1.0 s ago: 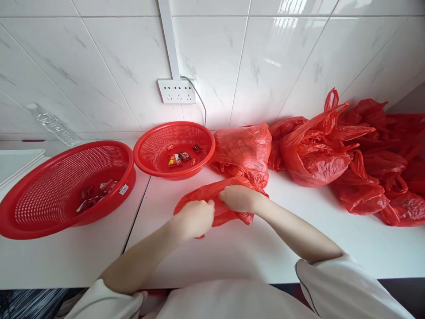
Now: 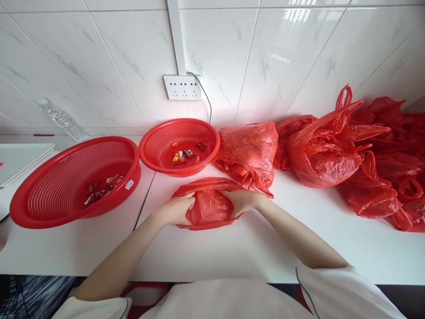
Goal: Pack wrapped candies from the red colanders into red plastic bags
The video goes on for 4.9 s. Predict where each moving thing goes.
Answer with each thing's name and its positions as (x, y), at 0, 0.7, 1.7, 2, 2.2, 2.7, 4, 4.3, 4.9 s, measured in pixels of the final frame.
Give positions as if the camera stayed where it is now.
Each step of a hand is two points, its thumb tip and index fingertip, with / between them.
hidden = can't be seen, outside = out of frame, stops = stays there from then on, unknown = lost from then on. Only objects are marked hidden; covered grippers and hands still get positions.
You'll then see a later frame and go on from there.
red plastic colander: (179, 147) (179, 147) (181, 133) (178, 123) (185, 124) (192, 125) (204, 127) (198, 126) (195, 125)
yellow, white and red snack packet: (179, 157) (179, 157) (177, 141) (180, 156) (183, 156) (187, 156) (193, 158) (190, 157) (187, 156)
small red and gold candy: (175, 144) (175, 144) (173, 116) hidden hidden hidden (213, 204) stops
small red and gold candy: (198, 159) (198, 159) (200, 155) hidden hidden hidden hidden (207, 171) (208, 176)
dark red wrapped candy: (201, 145) (201, 145) (205, 129) (208, 154) (205, 159) (210, 159) (215, 161) (210, 160) (208, 159)
red and white wrapped candy: (189, 153) (189, 153) (189, 137) (193, 154) (193, 157) (198, 157) (203, 159) (200, 158) (198, 157)
left hand: (194, 224)/(195, 211) (197, 216)/(201, 187) (175, 174)/(177, 171) (175, 176)/(178, 170) (180, 178)/(183, 170) (186, 180)/(189, 171) (190, 181)/(193, 171) (188, 179)/(190, 170) (186, 178)/(189, 169)

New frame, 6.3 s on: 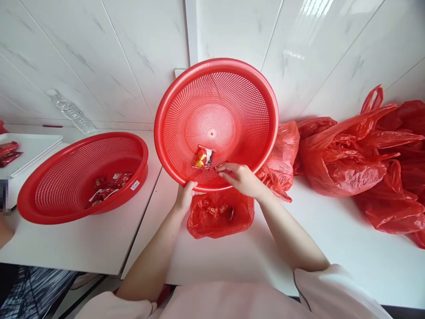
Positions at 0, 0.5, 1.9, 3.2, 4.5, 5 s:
red plastic colander: (216, 126) (220, 125) (214, 128) (233, 90) (34, 251) (73, 184)
yellow, white and red snack packet: (203, 158) (206, 158) (226, 168) (219, 208) stops
red and white wrapped candy: (216, 167) (224, 170) (217, 202) hidden hidden hidden
left hand: (198, 182)/(199, 172) (197, 182)/(200, 174) (196, 180)/(200, 173) (158, 174)/(135, 172) unknown
right hand: (222, 175)/(217, 174) (224, 171)/(220, 173) (227, 165)/(220, 163) (262, 155)/(266, 145) (113, 239)/(125, 213) (122, 199)/(132, 169)

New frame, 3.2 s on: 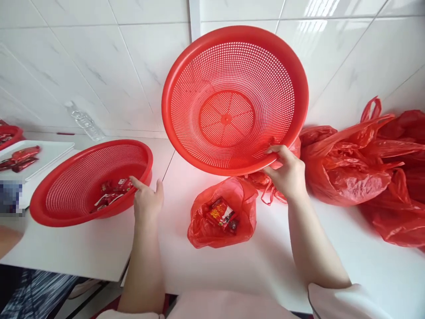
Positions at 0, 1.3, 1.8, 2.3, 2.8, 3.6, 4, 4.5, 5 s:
red plastic bag: (222, 214) (222, 214) (222, 214) (222, 214) (221, 215) (239, 215) (252, 202) (231, 216) (221, 194)
red plastic colander: (234, 102) (47, 250) (83, 187) stops
red plastic colander: (92, 183) hidden hidden (194, 150) stops
right hand: (263, 162)/(267, 153) (118, 241)/(130, 216) (128, 202)/(138, 173) (175, 232)/(164, 230) (245, 211)/(245, 203) (311, 160)/(316, 159) (273, 151)/(265, 146) (234, 174)/(228, 167) (235, 197)/(232, 198)

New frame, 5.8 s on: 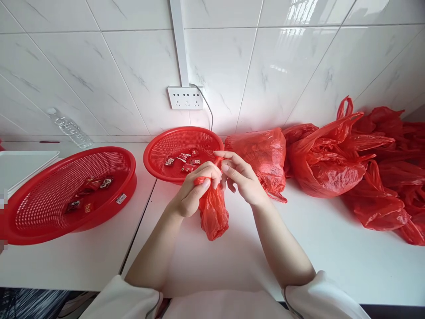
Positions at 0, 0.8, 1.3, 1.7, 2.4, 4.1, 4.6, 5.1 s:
red plastic bag: (213, 209) (226, 191) (225, 201) (223, 203) outside hidden hidden hidden
red plastic bag: hidden hidden hidden hidden hidden hidden (232, 169) (209, 177)
left hand: (211, 179)/(214, 192) (166, 159)/(175, 171) (189, 178)/(183, 189) (192, 179)/(188, 187) (187, 176)/(182, 181) (198, 170)/(194, 164) (215, 169)/(213, 158) (188, 154)/(190, 159)
right hand: (222, 167)/(215, 158) (290, 141)/(276, 157) (255, 173)/(261, 183) (229, 215)/(219, 194) outside unknown

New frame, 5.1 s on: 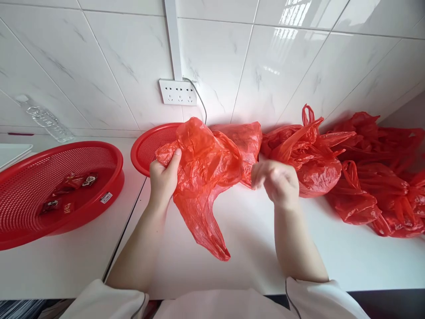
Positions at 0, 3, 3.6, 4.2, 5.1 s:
red plastic colander: (163, 149) (163, 149) (163, 149) (176, 152) (198, 128)
red plastic bag: (201, 175) (216, 213) (207, 215) (197, 210) (197, 210)
red candy with white edge: (176, 155) (176, 155) (176, 155) (174, 150) (210, 177)
dark red square candy packet: hidden (188, 152) (188, 152) (187, 146) (215, 163)
white and red cartoon candy: (160, 159) (160, 159) (160, 159) (157, 151) (189, 166)
left hand: (180, 151)/(182, 157) (203, 218)/(213, 208) (195, 217)/(200, 202) (175, 179)/(185, 177) (190, 193)/(196, 187)

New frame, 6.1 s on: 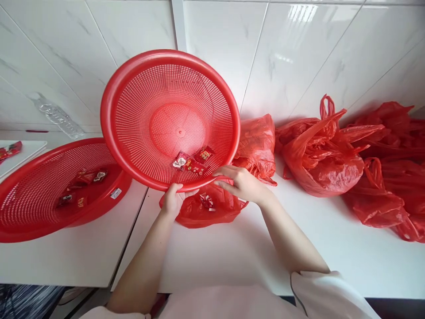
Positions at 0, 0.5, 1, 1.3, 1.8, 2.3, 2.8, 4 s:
red plastic colander: (170, 121) (224, 127) (166, 122) (165, 121) (209, 124) (177, 121) (171, 125) (183, 125)
red plastic bag: (209, 208) (209, 208) (209, 208) (209, 208) (209, 208) (209, 208) (209, 208) (181, 216)
dark red square candy packet: (205, 154) (225, 167) (224, 172) (210, 190) hidden hidden hidden hidden
red patterned candy packet: (198, 167) (219, 182) (198, 166) (197, 166) (215, 177) (219, 176) (210, 200) hidden
white and red cartoon candy: (180, 160) (204, 166) (177, 160) (176, 160) (198, 163) (182, 161) stops
left hand: (184, 183)/(188, 182) (195, 193)/(202, 190) (178, 182)/(181, 179) (178, 181)/(182, 179) (197, 191)/(203, 186) (183, 183)/(188, 179) (178, 182)/(181, 181) (182, 187)/(191, 184)
right hand: (219, 183)/(211, 177) (225, 172)/(218, 161) (225, 171)/(215, 165) (218, 184)/(208, 178) (213, 187)/(210, 170) (220, 171)/(213, 167) (206, 201)/(200, 194) (199, 220)/(191, 217)

